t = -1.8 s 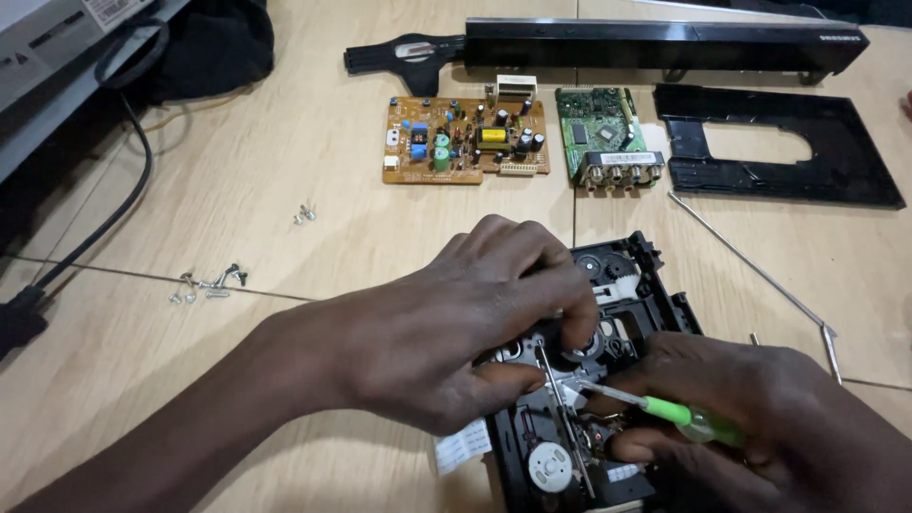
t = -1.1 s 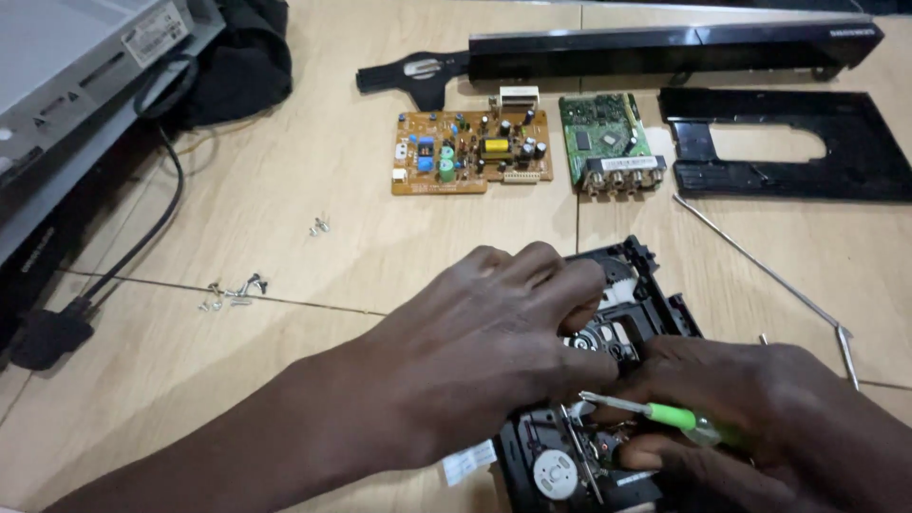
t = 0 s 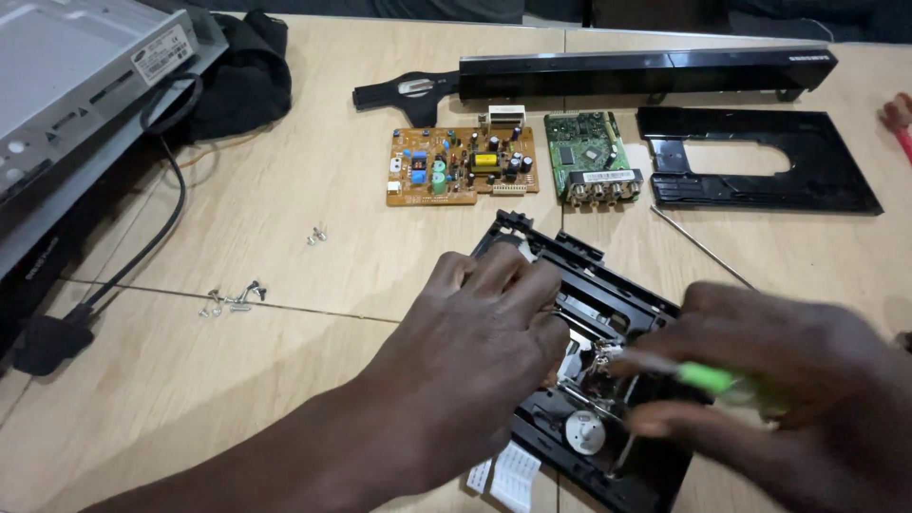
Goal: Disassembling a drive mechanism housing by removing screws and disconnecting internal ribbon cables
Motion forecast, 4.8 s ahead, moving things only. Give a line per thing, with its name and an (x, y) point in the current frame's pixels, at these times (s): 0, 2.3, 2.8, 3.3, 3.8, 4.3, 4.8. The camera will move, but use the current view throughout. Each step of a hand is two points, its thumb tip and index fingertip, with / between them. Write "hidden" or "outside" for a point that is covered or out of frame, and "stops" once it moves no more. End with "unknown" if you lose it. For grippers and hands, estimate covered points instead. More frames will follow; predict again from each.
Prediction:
black disc drive mechanism: (577, 363) (539, 313) (521, 309) (553, 338) (568, 375) (563, 391) (535, 376)
green tester screwdriver: (705, 378) hidden hidden (818, 251) (733, 271) stops
long thin metal pry tool: (813, 349) (813, 349) (813, 349) (813, 349) (813, 349) (795, 374) (755, 315)
left hand: (509, 374)/(538, 359) (442, 347)/(493, 271) (471, 308)/(507, 259) (478, 376)/(529, 257) (482, 387)/(539, 261) (486, 346)/(543, 249) (463, 387)/(535, 256)

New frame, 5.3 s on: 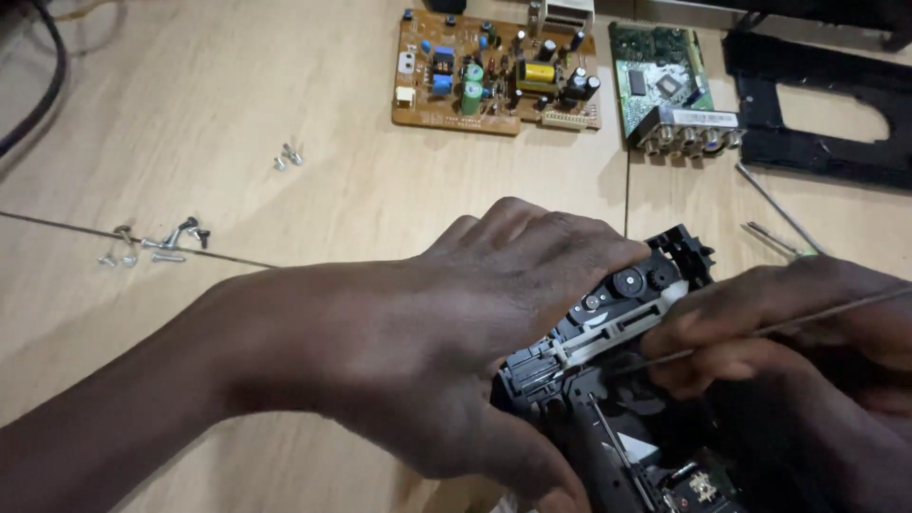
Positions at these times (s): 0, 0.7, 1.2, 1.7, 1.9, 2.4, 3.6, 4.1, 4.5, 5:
black disc drive mechanism: (641, 392) (633, 379) (635, 385) (631, 380) (632, 388) (651, 408) (643, 410) (649, 415) (641, 416) (646, 426)
long thin metal pry tool: (770, 329) (641, 392) (632, 401) (631, 404) (649, 384) (753, 270) outside outside outside outside
laser pickup unit: (698, 487) (698, 487) (698, 487) (698, 487) (698, 487) (698, 487) (670, 502) (706, 503) outside outside
left hand: (565, 511)/(657, 279) (569, 492)/(660, 267) (571, 496)/(643, 236) (556, 492)/(647, 264) (547, 488)/(650, 274) outside/(644, 253) outside/(658, 264) outside/(662, 262) outside/(658, 259) outside/(671, 263)
right hand: (722, 348)/(685, 331) (722, 383)/(677, 379) (691, 375)/(660, 359) (699, 386)/(664, 388) (753, 360)/(674, 348) (689, 313)/(664, 314) outside/(648, 477) outside/(679, 483) outside outside

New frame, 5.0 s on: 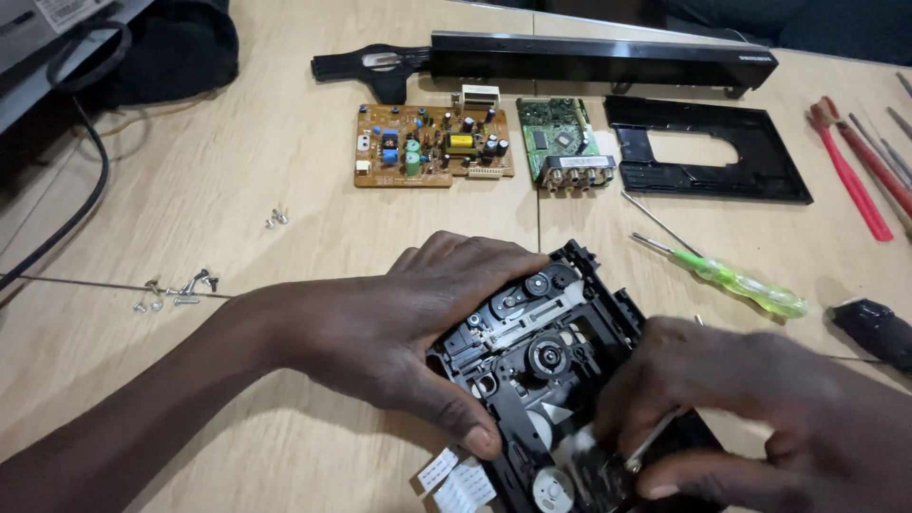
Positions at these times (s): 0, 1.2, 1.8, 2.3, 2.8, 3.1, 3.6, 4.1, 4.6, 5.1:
black disc drive mechanism: (563, 388) (575, 403) stops
long thin metal pry tool: (653, 439) (678, 317) (655, 393) (663, 430) (674, 434) (682, 436) (696, 441) (684, 442) (806, 367) (798, 437)
laser pickup unit: (596, 456) (607, 367) (635, 369) (554, 317) (564, 313) (581, 309) (571, 300) (597, 301) (711, 292) (643, 338)
steel guide rod: hidden (526, 419) (513, 402) (502, 388) (508, 376) (533, 366) (548, 344) (560, 334) (668, 294) (611, 336)
left hand: (482, 446)/(551, 257) (584, 372)/(585, 358) (612, 391)/(603, 366) (554, 311)/(548, 314) (554, 291)/(561, 283) (556, 361)/(580, 275) (555, 358)/(563, 269) (577, 365)/(566, 268) (594, 366)/(599, 268) (652, 419)/(649, 279)
right hand: (644, 480)/(623, 463) (600, 399)/(592, 362) (583, 421)/(587, 428) (585, 441)/(589, 448) (631, 385)/(617, 362) (630, 358)/(609, 347) (602, 405)/(600, 372) (623, 362)/(616, 355) (732, 322)/(727, 328) (688, 349)/(680, 347)

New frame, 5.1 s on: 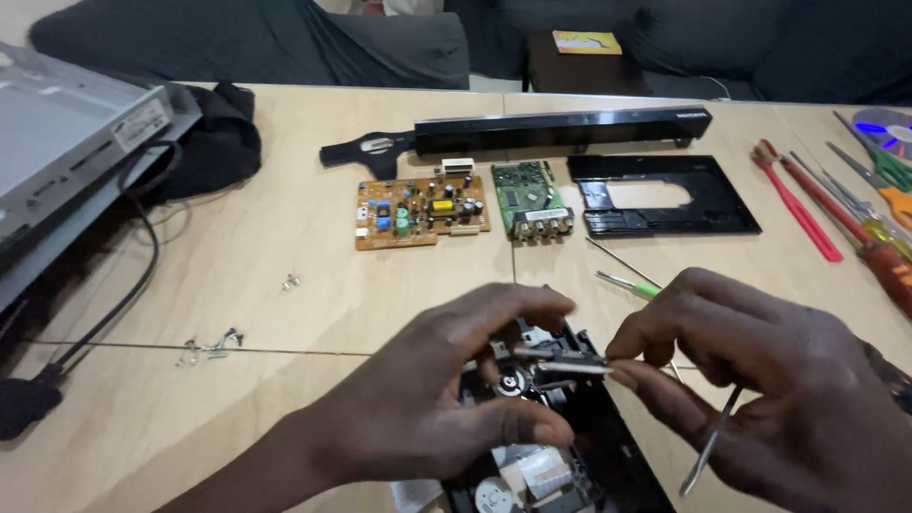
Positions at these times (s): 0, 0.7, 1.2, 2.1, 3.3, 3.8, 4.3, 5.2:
long thin metal pry tool: (711, 439) (704, 437) (723, 420) (774, 437) hidden (618, 501) (612, 489) (851, 266)
laser pickup unit: (559, 359) (536, 383) (540, 388) (520, 396) (514, 385) (532, 384) (544, 390) (786, 251)
steel guide rod: (567, 366) (571, 384) (597, 384) (643, 367) (696, 390) stops
left hand: (563, 422)/(576, 313) (511, 398)/(561, 360) (532, 403)/(568, 366) (517, 411)/(553, 384) (503, 416)/(541, 342) (511, 406)/(555, 323) (526, 412)/(565, 340) (549, 405)/(564, 317)
right hand: (618, 370)/(615, 369) (636, 364)/(616, 347) (711, 355)/(641, 355) (732, 360)/(692, 350) (680, 417)/(690, 389) (533, 439)/(555, 362) (545, 452)/(559, 372) (770, 273)/(814, 265)

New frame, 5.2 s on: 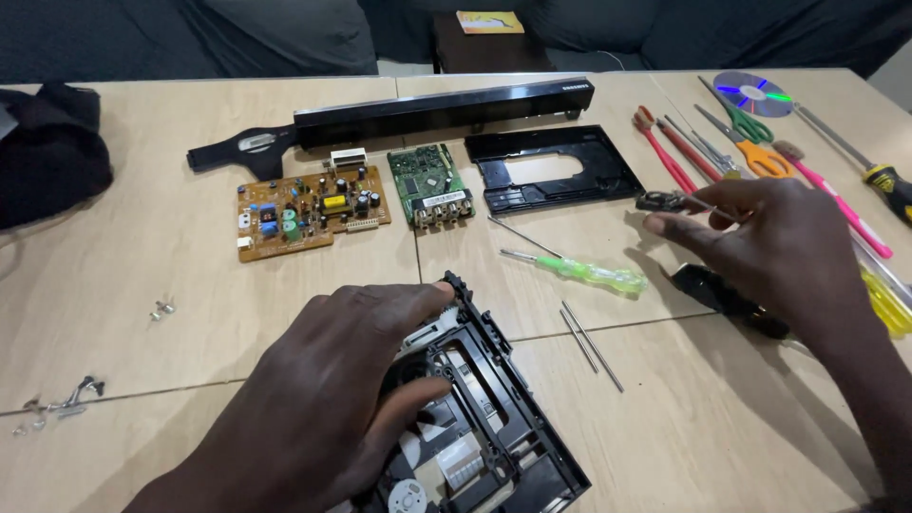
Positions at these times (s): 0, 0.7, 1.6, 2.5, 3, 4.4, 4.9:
long thin metal pry tool: (712, 209) (686, 216) (668, 217) (664, 220) hidden (477, 96) (525, 97)
laser pickup unit: (661, 202) (652, 213) (645, 211) (645, 205) hidden (632, 218) (632, 218)
black T-shaped clamp bracket: (252, 148) (252, 148) (252, 148) (252, 148) (252, 148) (252, 144) (222, 150)
left hand: (447, 388)/(447, 295) (443, 383)/(444, 300) (440, 378)/(435, 296) (422, 352)/(416, 292) (398, 331)/(381, 271) (221, 172)/(233, 146) (231, 194)/(215, 171)
right hand: (650, 225)/(686, 212) (642, 243)/(687, 222) (634, 238)/(665, 211) (632, 236)/(660, 207) (595, 189)/(591, 143) (479, 103)/(469, 71) (524, 105)/(511, 69)

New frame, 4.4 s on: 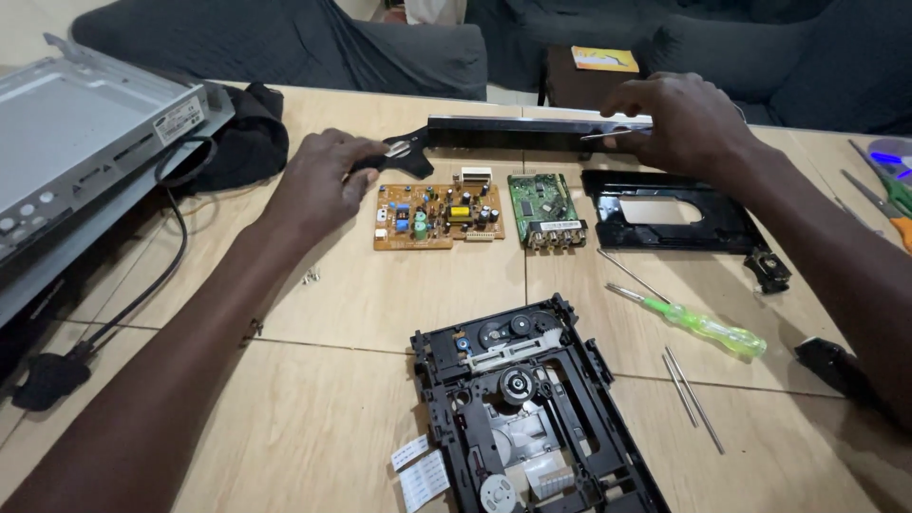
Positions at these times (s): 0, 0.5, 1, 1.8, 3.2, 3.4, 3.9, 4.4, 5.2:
long thin metal pry tool: (610, 135) (664, 143) (582, 245) (631, 195) (673, 143) (669, 147) (662, 150) (678, 239) hidden
black T-shaped clamp bracket: (399, 152) (373, 154) stops
left hand: (373, 173)/(386, 152) (376, 193)/(366, 171) (406, 239)/(419, 196) (412, 218)/(424, 185) (412, 223)/(424, 186) (410, 221)/(421, 184) (409, 221)/(420, 181) (404, 221)/(416, 181) (400, 230)/(412, 185)
right hand: (611, 142)/(606, 112) (662, 150)/(655, 115) (575, 252)/(563, 215) (616, 203)/(607, 179) (668, 155)/(657, 126) (659, 158)/(651, 132) (654, 162)/(644, 135) (666, 256)/(652, 219) (800, 299)/(770, 250)

